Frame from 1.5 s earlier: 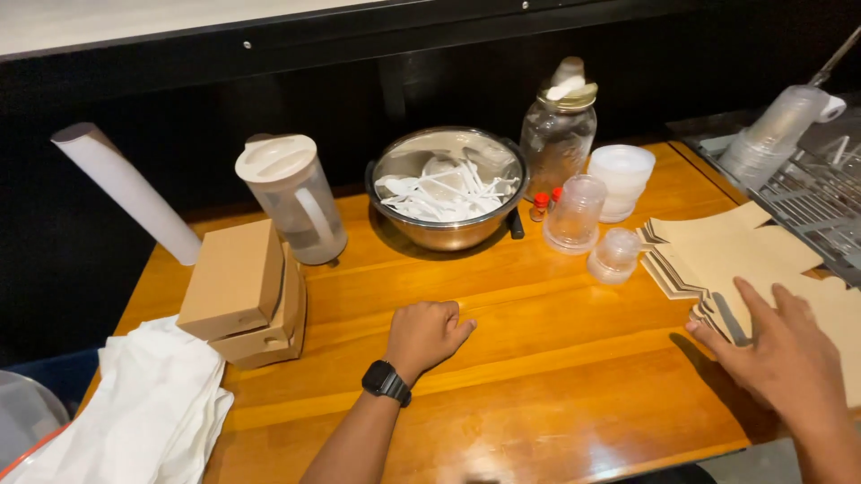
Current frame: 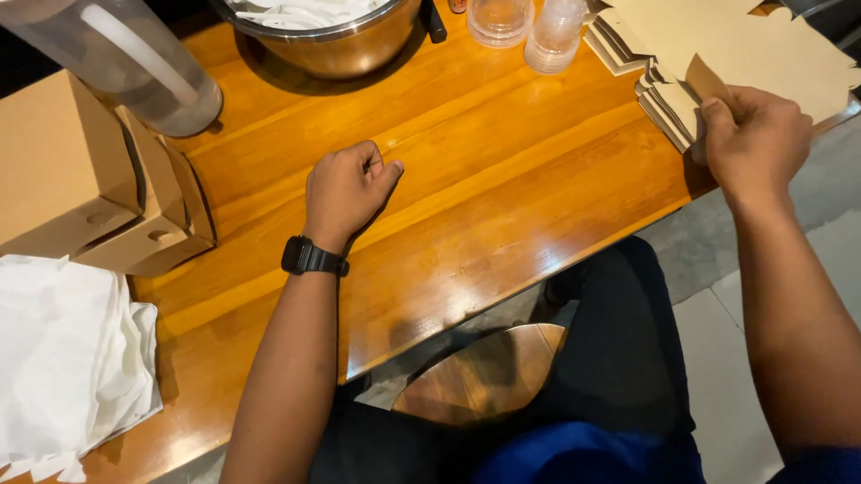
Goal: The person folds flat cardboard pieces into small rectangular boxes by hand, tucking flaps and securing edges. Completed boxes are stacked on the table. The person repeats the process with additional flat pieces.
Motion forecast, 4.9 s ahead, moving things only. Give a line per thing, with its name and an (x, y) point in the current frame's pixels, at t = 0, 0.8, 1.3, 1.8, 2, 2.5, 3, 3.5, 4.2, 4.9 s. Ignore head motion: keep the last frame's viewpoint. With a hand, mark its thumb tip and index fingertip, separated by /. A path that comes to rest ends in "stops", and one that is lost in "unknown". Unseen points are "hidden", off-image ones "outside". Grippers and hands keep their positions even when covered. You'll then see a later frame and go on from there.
brown cardboard box blank: (737, 48) outside (491, 173) (386, 180) (323, 118) (279, 42) outside outside outside outside
left hand: (396, 166)/(372, 185) (396, 165)/(373, 184) (421, 193)/(438, 151) (281, 97)/(282, 45) outside outside outside outside outside outside
right hand: (718, 101)/(710, 108) (827, 52)/(807, 75) (464, 300)/(456, 263) (241, 14)/(273, 53) outside outside outside outside outside outside

